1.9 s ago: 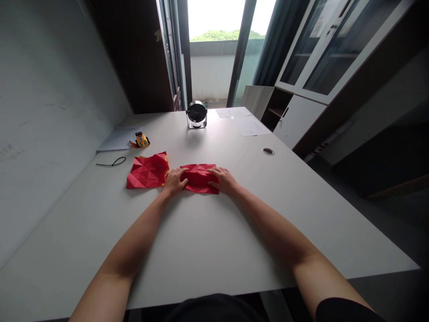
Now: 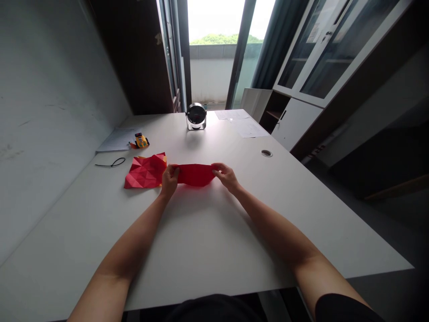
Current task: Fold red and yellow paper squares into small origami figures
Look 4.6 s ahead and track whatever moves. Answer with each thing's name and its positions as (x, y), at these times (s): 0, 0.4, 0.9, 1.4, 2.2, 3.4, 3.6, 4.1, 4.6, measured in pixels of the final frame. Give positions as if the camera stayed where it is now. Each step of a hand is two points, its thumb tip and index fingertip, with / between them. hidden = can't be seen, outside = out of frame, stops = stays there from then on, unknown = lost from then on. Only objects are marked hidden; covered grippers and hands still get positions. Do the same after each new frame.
red origami paper: (196, 174) (199, 178) (204, 183) (195, 179) (201, 181) (204, 180) (204, 181) (194, 177) (198, 182)
left hand: (180, 169)/(180, 168) (181, 169)/(181, 168) (198, 185)/(200, 179) (189, 180)/(185, 166) (193, 183)/(194, 173) (197, 179)/(198, 179) (197, 179)/(198, 176) (191, 173)/(190, 167) (195, 177)/(196, 175)
right hand: (214, 171)/(212, 167) (215, 169)/(214, 170) (215, 175)/(213, 172) (204, 187)/(198, 181) (208, 178)/(206, 173) (214, 172)/(211, 167) (212, 173)/(211, 166) (205, 178)/(202, 180) (209, 175)/(207, 174)

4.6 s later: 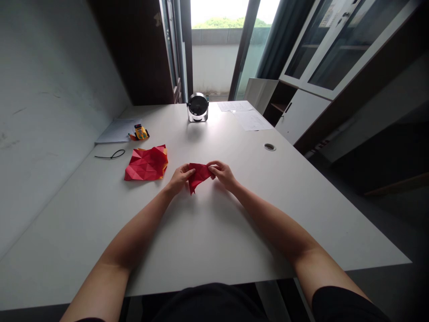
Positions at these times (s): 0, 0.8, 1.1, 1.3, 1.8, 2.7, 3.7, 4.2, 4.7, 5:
red origami paper: (198, 174) (199, 171) (204, 175) (205, 175) (207, 174) (198, 174) (199, 172) (203, 178) (203, 177) (200, 173)
left hand: (195, 170)/(196, 168) (194, 167)/(194, 164) (198, 168)/(199, 168) (198, 169)/(196, 164) (207, 176)/(202, 163) (191, 176)/(195, 168) (198, 179)/(196, 167) (199, 179)/(202, 171) (200, 180)/(202, 169) (198, 177)/(196, 166)
right hand: (209, 167)/(208, 167) (204, 172)/(204, 169) (203, 173)/(204, 172) (204, 172)/(205, 173) (211, 168)/(210, 168) (209, 174)/(202, 171) (205, 176)/(201, 169) (206, 172)/(201, 166) (207, 175)/(203, 168) (210, 174)/(207, 171)

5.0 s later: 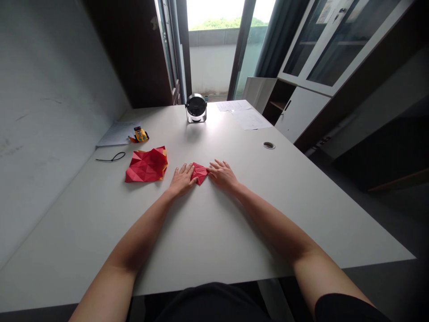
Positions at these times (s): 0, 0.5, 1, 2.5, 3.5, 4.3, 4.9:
left hand: (198, 177)/(196, 166) (200, 183)/(198, 168) (200, 182)/(200, 172) (193, 178)/(195, 169) (201, 182)/(205, 172) (200, 179)/(203, 172) (198, 180)/(202, 174)

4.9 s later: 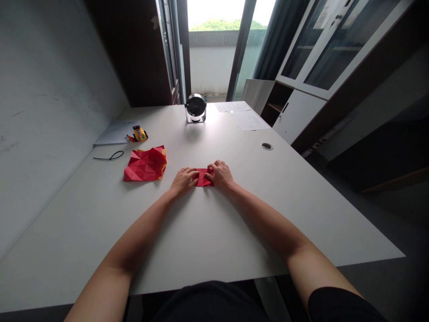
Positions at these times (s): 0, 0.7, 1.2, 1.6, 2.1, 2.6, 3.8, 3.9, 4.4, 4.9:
red origami paper: (204, 177) (203, 178) (202, 181) (204, 181) (200, 171) (199, 169) (200, 174) stops
left hand: (197, 180)/(200, 173) (197, 179)/(201, 177) (194, 176)/(198, 168) (195, 177)/(198, 177) (191, 170)/(192, 170) (191, 168)/(191, 168) (191, 175)/(194, 172) (192, 177)/(195, 175) (193, 175)/(192, 179) (196, 179)/(195, 178)
right hand: (206, 174)/(208, 169) (210, 170)/(208, 166) (207, 169)/(203, 168) (208, 168)/(205, 167) (214, 162)/(212, 161) (202, 175)/(201, 175) (211, 175)/(203, 174) (210, 177)/(202, 177) (206, 171)/(207, 175) (205, 172)/(209, 171)

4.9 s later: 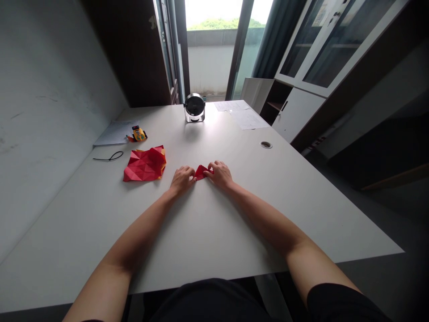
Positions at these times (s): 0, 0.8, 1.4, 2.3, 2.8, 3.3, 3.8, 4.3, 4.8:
left hand: (195, 178)/(195, 178) (195, 180)/(202, 172) (199, 181)/(199, 176) (193, 174)/(194, 168) (195, 170)/(199, 165) (200, 175)/(201, 163) (191, 172)/(198, 163) (193, 168)/(193, 159) (192, 168)/(192, 166)
right hand: (204, 172)/(208, 170) (212, 168)/(214, 166) (211, 168)/(212, 168) (203, 175)/(198, 172) (205, 172)/(204, 166) (209, 167)/(206, 167) (204, 170)/(203, 168) (204, 171)/(202, 169) (198, 179)/(201, 170)

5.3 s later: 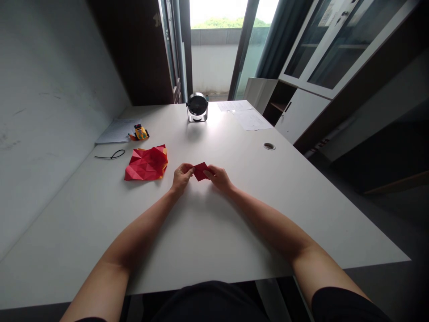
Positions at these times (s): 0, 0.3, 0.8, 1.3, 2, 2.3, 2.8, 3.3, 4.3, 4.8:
left hand: (195, 168)/(193, 168) (201, 174)/(200, 173) (203, 175)/(204, 176) (203, 175)/(204, 177) (200, 173)/(201, 174) (198, 170)/(199, 173) (196, 168)/(196, 166) stops
right hand: (205, 172)/(207, 175) (205, 171)/(207, 174) (208, 167)/(208, 174) (210, 166)/(208, 171) (209, 167)/(209, 172) (209, 166)/(213, 174) (211, 164)/(214, 173) (205, 171)/(204, 170) stops

